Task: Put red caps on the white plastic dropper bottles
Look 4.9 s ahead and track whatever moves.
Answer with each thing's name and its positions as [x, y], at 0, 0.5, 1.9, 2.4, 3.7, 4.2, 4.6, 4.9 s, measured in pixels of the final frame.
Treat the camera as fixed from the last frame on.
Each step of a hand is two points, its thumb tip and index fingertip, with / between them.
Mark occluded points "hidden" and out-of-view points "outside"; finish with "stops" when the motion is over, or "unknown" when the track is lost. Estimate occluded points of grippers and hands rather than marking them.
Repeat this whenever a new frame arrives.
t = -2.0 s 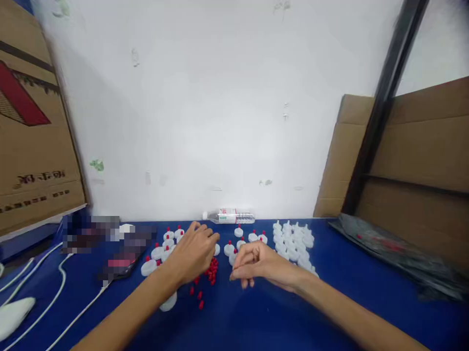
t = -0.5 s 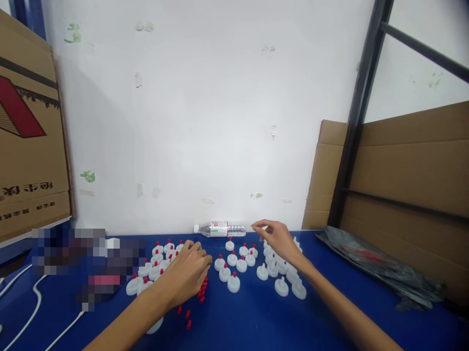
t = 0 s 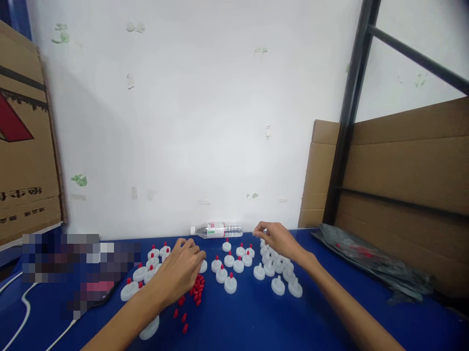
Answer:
white plastic dropper top: [259, 272] [254, 259] [219, 259] [219, 264] [253, 281] stops
white plastic dropper top: hidden hidden hidden hidden [263, 249] [258, 244] [245, 243] [238, 256]
left hand: [201, 257]/[202, 267] [196, 246]/[201, 248] [223, 266]/[225, 249] [224, 269]/[229, 254] [200, 258]/[203, 266] [197, 271]/[196, 279] [194, 268]/[194, 278] [200, 264]/[205, 269]
right hand: [255, 232]/[254, 236] [248, 248]/[249, 255] [227, 251]/[226, 258] [228, 257]/[228, 263] [276, 269]/[273, 266] [262, 243]/[263, 245] [245, 244]/[243, 246] [235, 257]/[229, 252]

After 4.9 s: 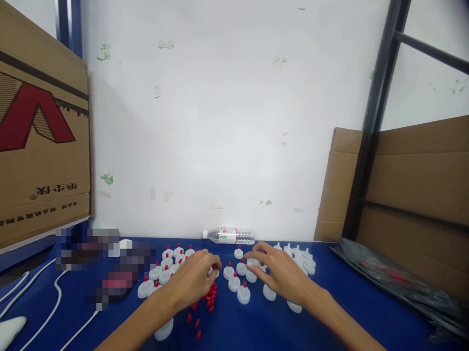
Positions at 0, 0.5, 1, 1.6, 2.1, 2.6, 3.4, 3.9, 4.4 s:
white plastic dropper top: [253, 263] [248, 271] [248, 276] [243, 269] [247, 273] [248, 265] [257, 260] [254, 264] [248, 272]
small red cap: hidden [236, 268] [239, 270] [234, 271] [236, 266] [238, 262] [250, 258] [247, 262] [241, 271]
left hand: [215, 268]/[219, 274] [234, 267]/[241, 268] [238, 272]/[240, 275] [234, 268]/[236, 274] [234, 271]/[231, 288] [222, 261]/[217, 270] [209, 262]/[207, 269] [178, 238]/[177, 231] [180, 239]/[178, 234]
right hand: [251, 264]/[244, 259] [238, 283]/[245, 270] [238, 290]/[237, 270] [245, 279]/[238, 257] [245, 283]/[238, 260] [247, 266]/[240, 258] [255, 257]/[255, 259] [252, 261]/[249, 263] [248, 271]/[244, 272]

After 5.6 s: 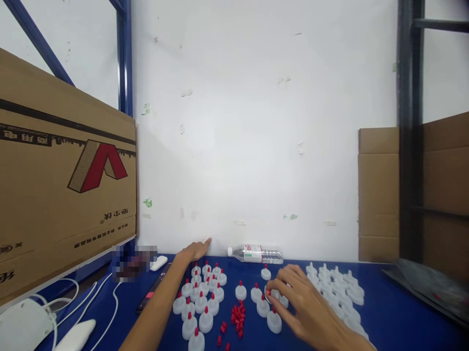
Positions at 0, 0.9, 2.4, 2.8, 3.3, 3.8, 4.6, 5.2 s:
white plastic dropper top: [276, 293] [274, 296] [282, 314] stops
white plastic dropper top: hidden hidden hidden hidden [316, 294] [314, 298] [289, 268] [270, 289]
small red cap: [268, 292] [269, 294] [282, 304] stops
right hand: [273, 293]/[269, 296] [274, 294]/[268, 296] [286, 277]/[294, 292] [310, 327]/[303, 310] [318, 300]/[315, 291] [321, 303]/[312, 292] [292, 274]/[289, 267] [269, 299]/[263, 279]

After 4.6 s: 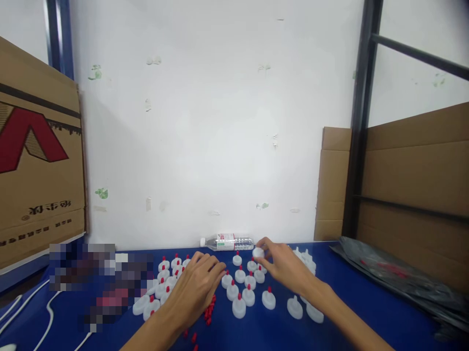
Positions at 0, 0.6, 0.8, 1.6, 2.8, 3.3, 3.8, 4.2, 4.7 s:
white plastic dropper top: [258, 253] [239, 275] [239, 276] [237, 273] [279, 267] [267, 251] [241, 275] [240, 275] [241, 283]
left hand: [223, 271]/[228, 272] [223, 275]/[235, 274] [227, 275]/[234, 273] [225, 269]/[230, 276] [214, 288]/[213, 297] [218, 287]/[217, 294] [225, 272]/[233, 270] [231, 275]/[237, 274] [229, 277]/[231, 293]
right hand: [260, 259]/[258, 252] [237, 286]/[233, 268] [234, 286]/[231, 267] [240, 281]/[231, 258] [282, 267]/[280, 267] [266, 253]/[265, 247] [241, 281]/[237, 270] [240, 286]/[235, 270] [238, 295]/[235, 279]

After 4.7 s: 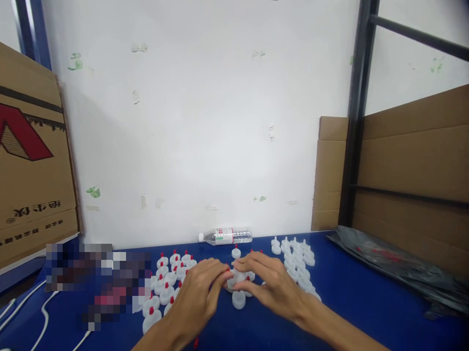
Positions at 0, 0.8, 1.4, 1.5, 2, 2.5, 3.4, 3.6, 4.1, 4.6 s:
white plastic dropper top: [239, 276] [276, 226] [272, 262] stops
white plastic dropper top: hidden hidden hidden [276, 247] [277, 248] [277, 241] [253, 255] [243, 264] [240, 269] [241, 274]
small red cap: hidden [270, 223] [271, 254] stops
left hand: [227, 270]/[229, 286] [215, 268]/[226, 263] [208, 277]/[207, 291] [207, 279]/[210, 290] [203, 283]/[206, 294] [200, 286]/[206, 287] [207, 266]/[212, 270] [219, 263]/[223, 263] [231, 269]/[231, 271] [224, 275]/[234, 275]
right hand: [236, 288]/[233, 272] [271, 228]/[269, 227] [270, 251]/[274, 255] [273, 238]/[274, 245] [274, 243]/[274, 254] [274, 234]/[274, 234] [254, 259]/[248, 254] [248, 273]/[238, 257] [243, 281]/[232, 261] [244, 283]/[231, 264]

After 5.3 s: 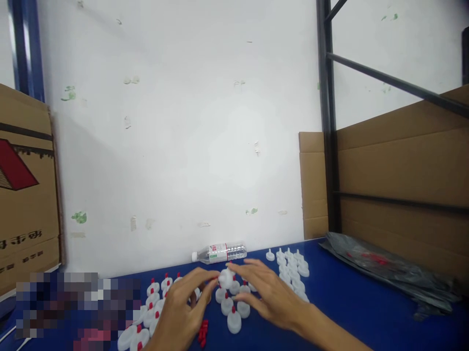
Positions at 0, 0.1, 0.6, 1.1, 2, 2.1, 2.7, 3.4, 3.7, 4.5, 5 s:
white plastic dropper top: [226, 279] [216, 282] [207, 310] [209, 311] [209, 311] [209, 311] [209, 311] hidden hidden hidden hidden
white plastic dropper top: [270, 255] [270, 255] [270, 255] [269, 255] [267, 253] [268, 250] [264, 248] [231, 296] [231, 296] stops
small red cap: [218, 280] [216, 283] [206, 299] [208, 301] [208, 301] [208, 301] [208, 301] hidden hidden hidden hidden
small red cap: hidden hidden hidden hidden hidden hidden [199, 322] hidden hidden hidden [225, 296]
left hand: [215, 281]/[221, 279] [210, 279]/[214, 281] [206, 296]/[207, 310] [196, 295]/[196, 306] [187, 316]/[193, 319] [183, 318]/[192, 316] [191, 318]/[197, 321] [217, 293]/[225, 292] [221, 297]/[231, 295] [221, 294]/[232, 291] [221, 297]/[230, 300]
right hand: [240, 293]/[229, 266] [251, 269]/[241, 254] [272, 246]/[267, 244] [266, 255]/[265, 255] [268, 251]/[264, 254] [270, 248]/[265, 251] [264, 249]/[262, 247] [237, 307]/[230, 292] [236, 310]/[231, 293] [239, 307]/[232, 289] [236, 312]/[231, 293]

